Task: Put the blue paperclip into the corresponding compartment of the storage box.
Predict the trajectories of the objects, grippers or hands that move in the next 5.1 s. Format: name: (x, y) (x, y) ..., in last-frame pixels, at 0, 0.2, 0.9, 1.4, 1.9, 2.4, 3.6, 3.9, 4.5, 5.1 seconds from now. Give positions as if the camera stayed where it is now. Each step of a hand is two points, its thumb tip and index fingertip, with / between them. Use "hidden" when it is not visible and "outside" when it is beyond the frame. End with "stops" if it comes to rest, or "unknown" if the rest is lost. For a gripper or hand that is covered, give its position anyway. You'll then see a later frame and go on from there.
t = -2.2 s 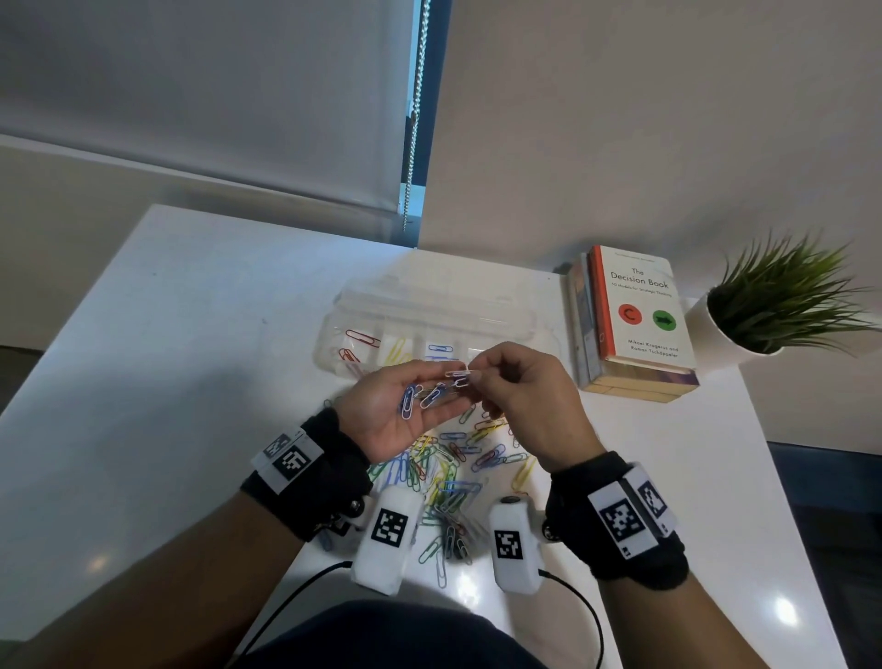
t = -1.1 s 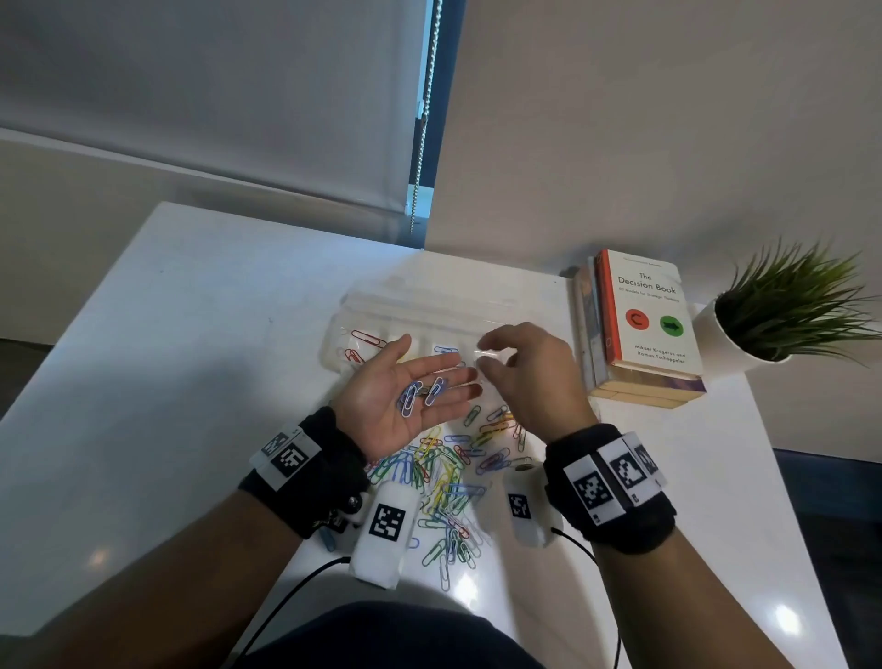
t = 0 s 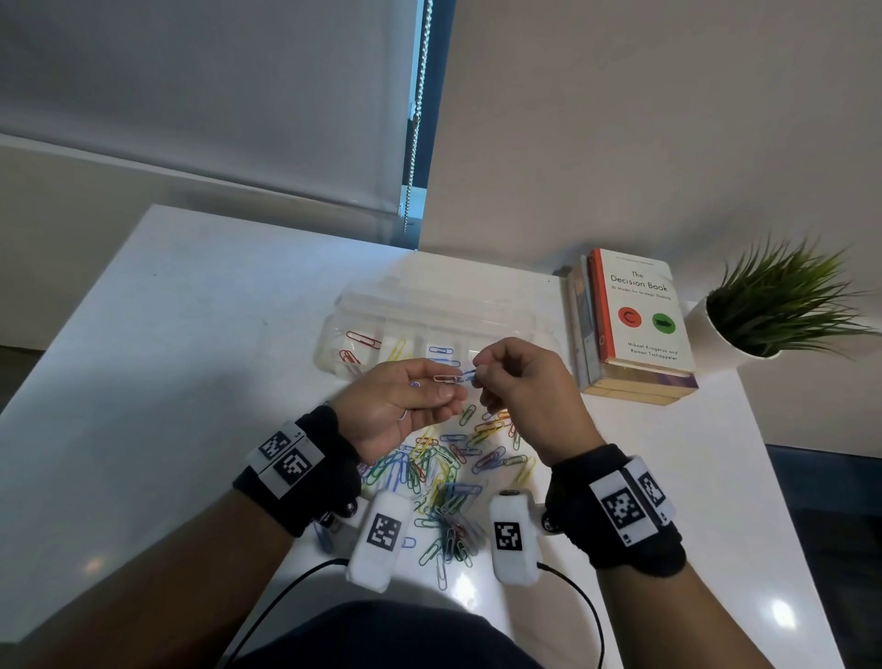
blue paperclip: (467, 375) (463, 372) (467, 365) (462, 376) (469, 379) (476, 378) (481, 374) (482, 374) (491, 379) (487, 373)
white paperclip: (449, 378) (449, 372) hidden hidden (458, 365) hidden (483, 375) (484, 377) (488, 371) (498, 370)
left hand: (448, 391)/(459, 377) (442, 371)/(453, 372) (452, 378)/(453, 376) (449, 384)/(450, 389) (455, 367)/(458, 369) (450, 365)/(447, 373) (460, 371)/(463, 382) (461, 375)/(463, 389) (467, 369)/(470, 380) (476, 376)/(478, 390)
right hand: (483, 371)/(478, 371) (475, 377)/(475, 373) (483, 367)/(477, 368) (475, 379)/(474, 386) (482, 379)/(479, 386) (489, 384)/(489, 388) (481, 386)/(472, 383) (485, 383)/(474, 379) (496, 387)/(495, 386) (493, 381)/(490, 384)

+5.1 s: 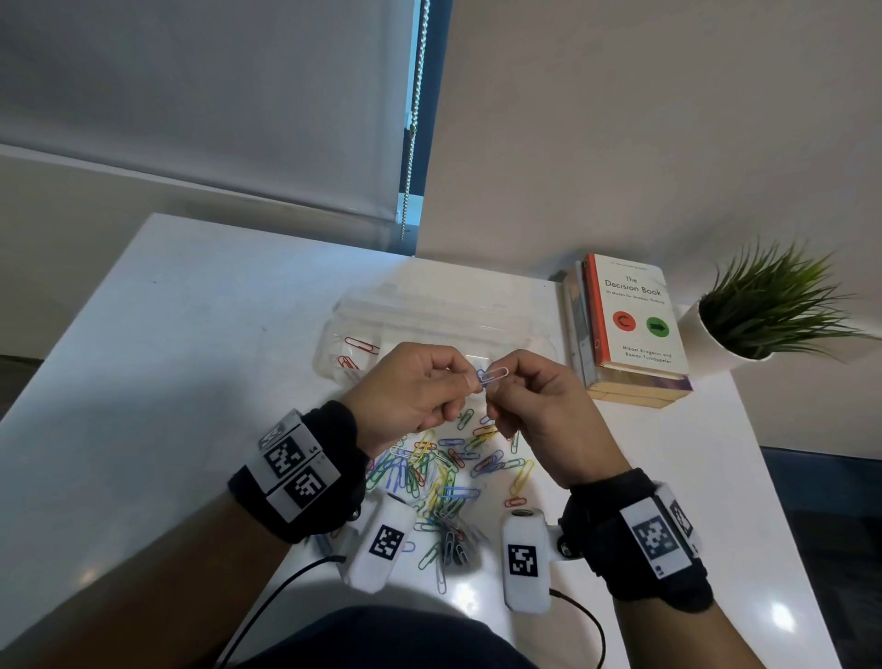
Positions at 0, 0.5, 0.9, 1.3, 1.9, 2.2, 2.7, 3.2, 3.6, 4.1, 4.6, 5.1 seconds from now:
blue paperclip: (484, 377) (481, 388) (490, 388) (490, 373) (494, 367) (496, 366) (489, 352) (490, 362) (491, 369) (497, 347) (499, 336) hidden
white paperclip: (495, 374) (482, 370) (472, 367) (473, 361) (481, 369) (478, 364) (477, 363) (480, 366) (483, 369) (483, 347) (439, 354) (402, 360)
left hand: (473, 380)/(475, 394) (483, 368)/(487, 373) (456, 346)/(459, 360) (446, 356)/(450, 363) (466, 369)/(484, 368) (462, 363)/(485, 356) (468, 362)/(482, 358) (480, 368)/(486, 371) (476, 364)/(490, 359) (471, 352)/(482, 349) (450, 352)/(451, 351) (394, 360)/(410, 357)
right hand: (490, 385)/(487, 388) (484, 390)/(487, 402) (493, 378)/(485, 403) (491, 380)/(496, 395) (501, 374)/(501, 388) (508, 368)/(502, 381) (502, 362)/(488, 368) (478, 364)/(494, 358) (507, 360)/(500, 357) (508, 352)/(504, 347) (509, 347)/(509, 339) (463, 349)/(458, 346)

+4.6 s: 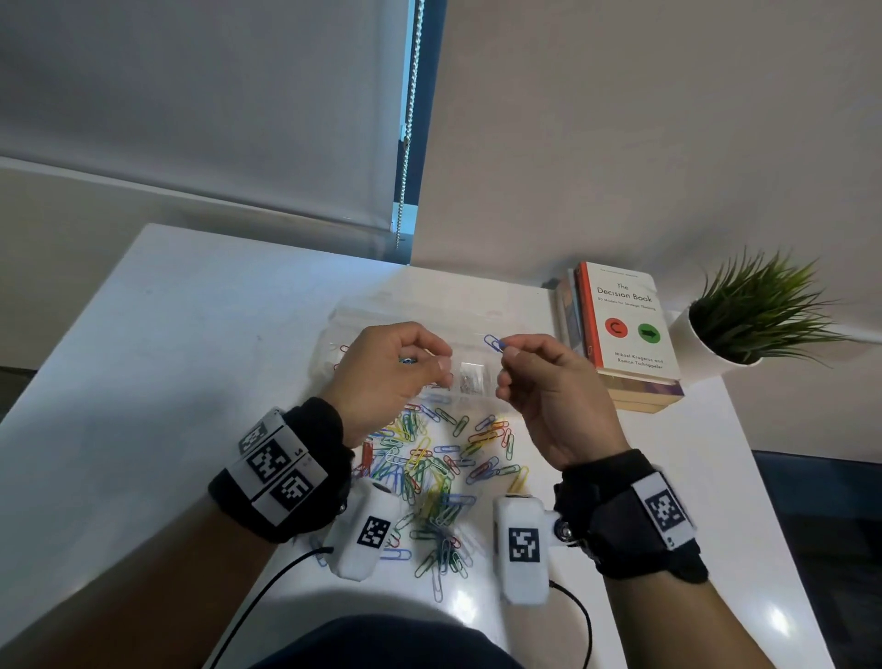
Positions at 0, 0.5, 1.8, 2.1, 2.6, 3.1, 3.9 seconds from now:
white paperclip: (434, 362) (397, 368) hidden hidden hidden hidden hidden
blue paperclip: hidden hidden (400, 414) (400, 420) (403, 409) (401, 405) (424, 385)
left hand: (445, 360)/(446, 359) (389, 368)/(405, 365) (391, 322)/(447, 347) (400, 333)/(433, 334) (430, 359)/(445, 389) (415, 354)/(440, 365) (422, 403)/(448, 333)
right hand: (503, 354)/(503, 346) (458, 357)/(453, 353) (424, 402)/(415, 398) (410, 422)/(420, 429) (453, 395)/(465, 401) (520, 367)/(520, 378) (433, 396)/(440, 386)

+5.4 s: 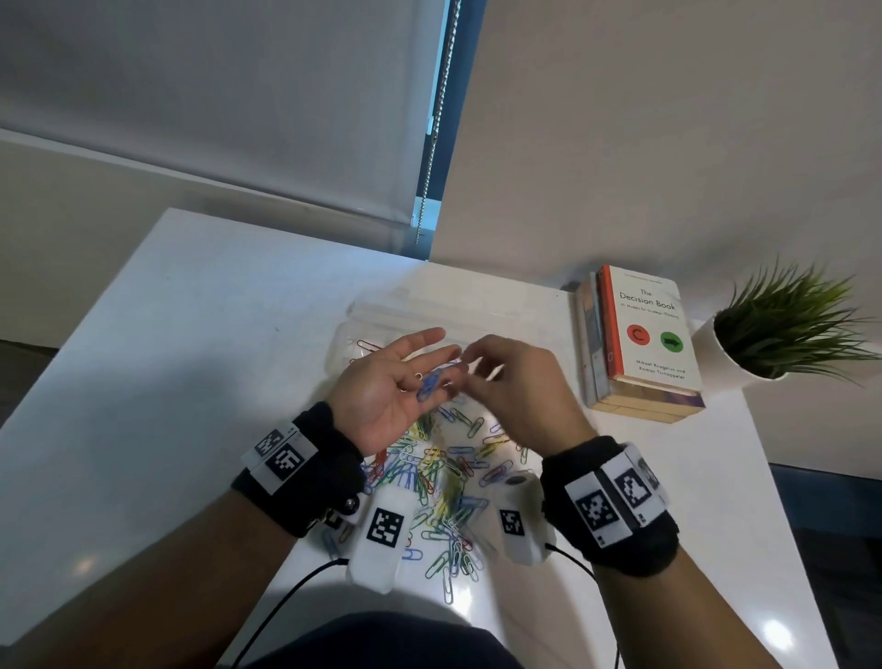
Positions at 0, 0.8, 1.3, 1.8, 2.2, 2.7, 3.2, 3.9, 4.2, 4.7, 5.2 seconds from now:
white paperclip: (418, 372) (387, 377) hidden hidden hidden hidden hidden hidden hidden hidden hidden
bunch of colored paperclips: hidden hidden hidden hidden hidden hidden hidden (390, 427) (411, 438) (401, 426) (410, 396)
green paperclip: hidden hidden hidden hidden hidden hidden hidden (400, 386) (427, 393) (478, 365) hidden
left hand: (420, 389)/(446, 339) (398, 351)/(423, 340) (433, 322)/(475, 349) (409, 371)/(428, 364) (372, 423)/(383, 403) (340, 435)/(367, 415) (389, 401)/(407, 389) (407, 376)/(443, 402) (428, 384)/(463, 417) (410, 382)/(453, 413) (412, 366)/(459, 370)
right hand: (449, 373)/(461, 364) (474, 364)/(469, 354) (432, 412)/(425, 396) (504, 372)/(500, 361) (432, 470)/(413, 428) (373, 470)/(348, 403) (430, 444)/(414, 433) (387, 446)/(372, 424) (437, 379)/(440, 362) (495, 364)/(497, 374) (514, 367)/(521, 353)

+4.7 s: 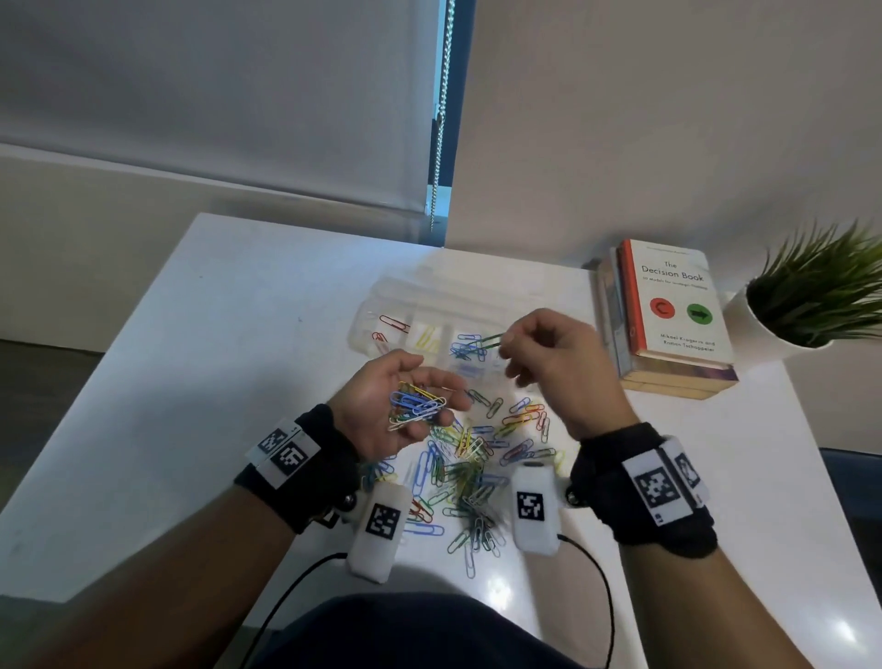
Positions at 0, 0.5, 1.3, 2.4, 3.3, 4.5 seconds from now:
bunch of colored paperclips: (416, 404) (423, 375) (426, 382) (410, 394) (401, 389) (411, 378)
green paperclip: hidden (433, 386) (435, 394) (436, 379) (458, 370) hidden
left hand: (424, 362)/(466, 390) (424, 345)/(471, 348) (430, 356)/(462, 353) (434, 369)/(442, 360) (413, 366)/(433, 361) (405, 336)/(446, 337)
right hand: (506, 339)/(509, 350) (527, 343)/(535, 330) (456, 389)/(451, 389) (525, 340)/(515, 343) (470, 362)/(473, 369) (400, 392)/(405, 367)

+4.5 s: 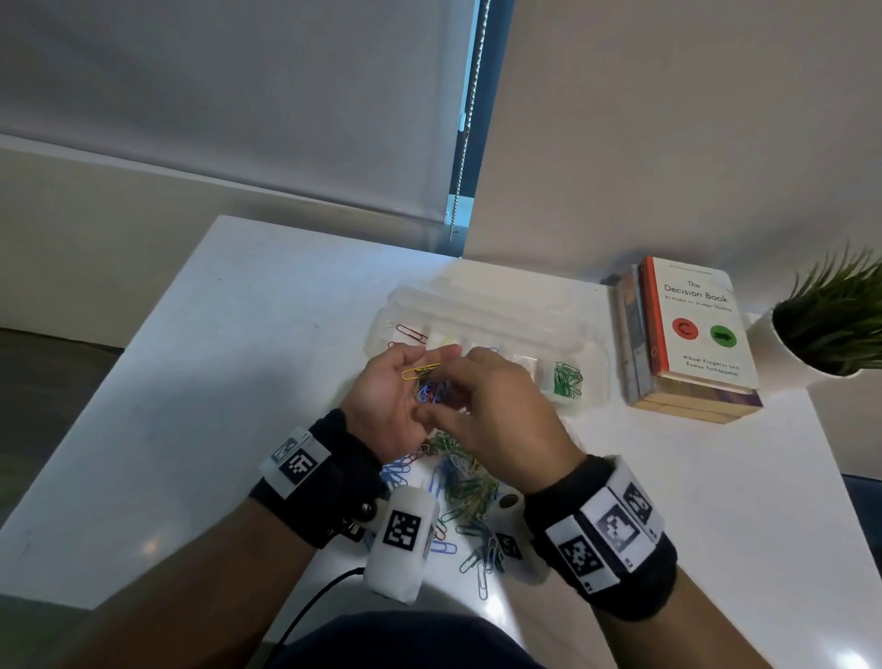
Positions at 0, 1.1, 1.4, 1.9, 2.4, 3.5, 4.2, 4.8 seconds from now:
bunch of colored paperclips: (429, 392) (431, 402) (426, 397) (419, 388) (412, 380) (407, 402) (387, 364) (410, 371)
yellow paperclip: (420, 370) hidden hidden hidden hidden hidden (461, 345) hidden
left hand: (425, 349)/(465, 351) (454, 367)/(457, 372) (459, 348)/(457, 351) (439, 346)/(458, 350) (429, 354)/(443, 354) (371, 305)/(455, 375) (388, 333)/(421, 326) (407, 346)/(435, 336)
right hand: (420, 407)/(425, 381) (484, 375)/(485, 367) (508, 372)/(513, 361) (535, 377)/(526, 375) (528, 373)/(518, 372) (412, 356)/(414, 362) (463, 332)/(468, 331) (424, 374)/(426, 384)

